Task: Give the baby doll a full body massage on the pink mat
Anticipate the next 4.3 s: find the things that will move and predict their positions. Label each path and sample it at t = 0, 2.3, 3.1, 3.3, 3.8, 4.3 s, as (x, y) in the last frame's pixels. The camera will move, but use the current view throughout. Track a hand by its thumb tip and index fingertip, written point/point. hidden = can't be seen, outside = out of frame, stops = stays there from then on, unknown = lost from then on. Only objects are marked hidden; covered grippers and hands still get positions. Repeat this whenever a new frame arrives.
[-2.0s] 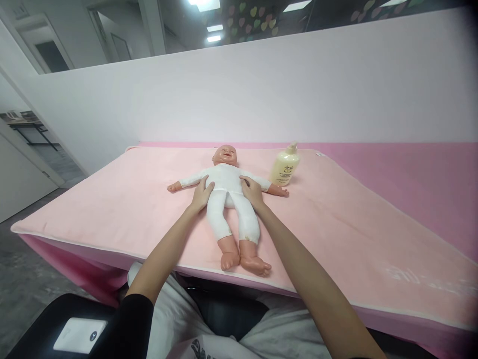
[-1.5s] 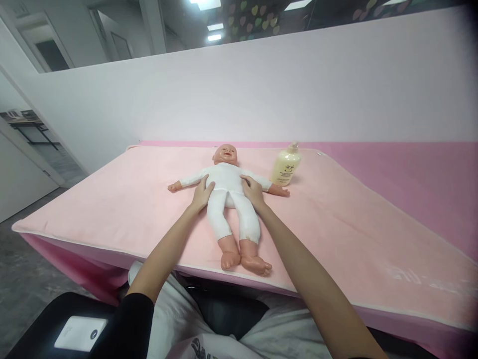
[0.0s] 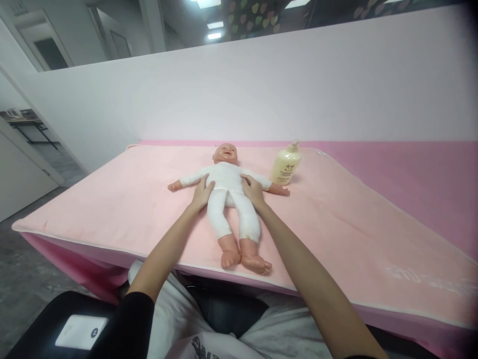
baby doll in white outfit: (227, 187) (228, 192) (228, 196) stops
right hand: (244, 180)/(239, 175) (233, 146)/(231, 145) (231, 149)/(232, 145) stops

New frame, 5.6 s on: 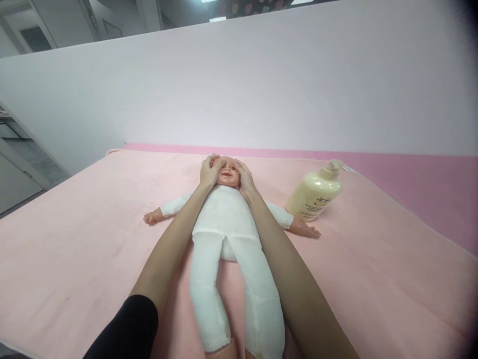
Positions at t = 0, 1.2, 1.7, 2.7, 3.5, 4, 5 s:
left hand: (222, 161)/(221, 158) (226, 182)/(212, 161) (219, 173)/(216, 161) (213, 170)/(215, 162) (223, 179)/(215, 161) (219, 174)/(215, 161) (213, 169)/(215, 160)
right hand: (234, 162)/(233, 160) (226, 181)/(234, 165) (231, 180)/(235, 164) unknown

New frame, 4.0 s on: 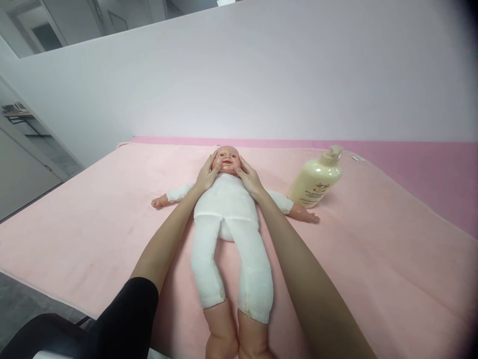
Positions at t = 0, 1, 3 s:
left hand: (221, 162)/(218, 151) (216, 158)/(218, 150) (334, 133)/(341, 157)
right hand: (233, 165)/(237, 154) (236, 163)/(238, 153) (326, 139)/(329, 149)

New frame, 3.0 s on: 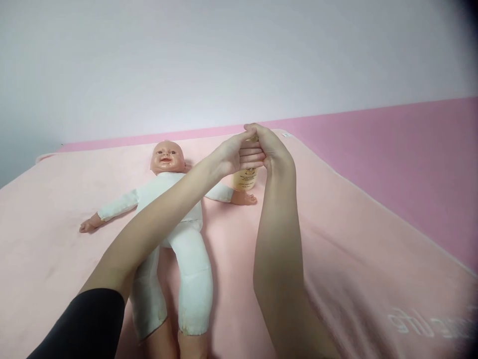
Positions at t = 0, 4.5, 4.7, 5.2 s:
left hand: (248, 121)/(261, 141) (153, 213)/(152, 194) (137, 205)/(146, 195) (174, 232)/(185, 206)
right hand: (244, 127)/(248, 137) (118, 240)/(124, 212) (144, 200)/(152, 184) (182, 185)/(189, 177)

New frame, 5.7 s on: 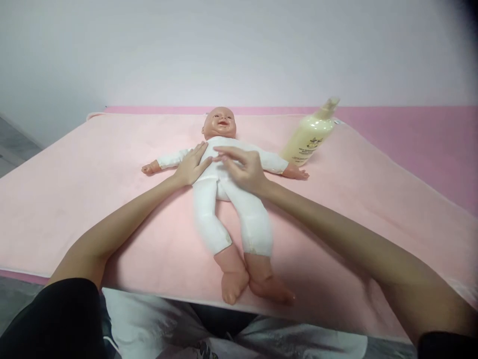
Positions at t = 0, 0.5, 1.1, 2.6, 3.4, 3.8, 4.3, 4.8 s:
left hand: (213, 157)/(211, 143) (207, 158)/(209, 143) (214, 162)/(218, 146) (209, 160)/(209, 144) (184, 168)/(173, 149) (168, 164)/(156, 164) stops
right hand: (221, 157)/(210, 151) (227, 155)/(226, 144) (239, 150)/(230, 143) (223, 171)/(210, 167) (270, 168)/(274, 156) (266, 168)/(277, 167) stops

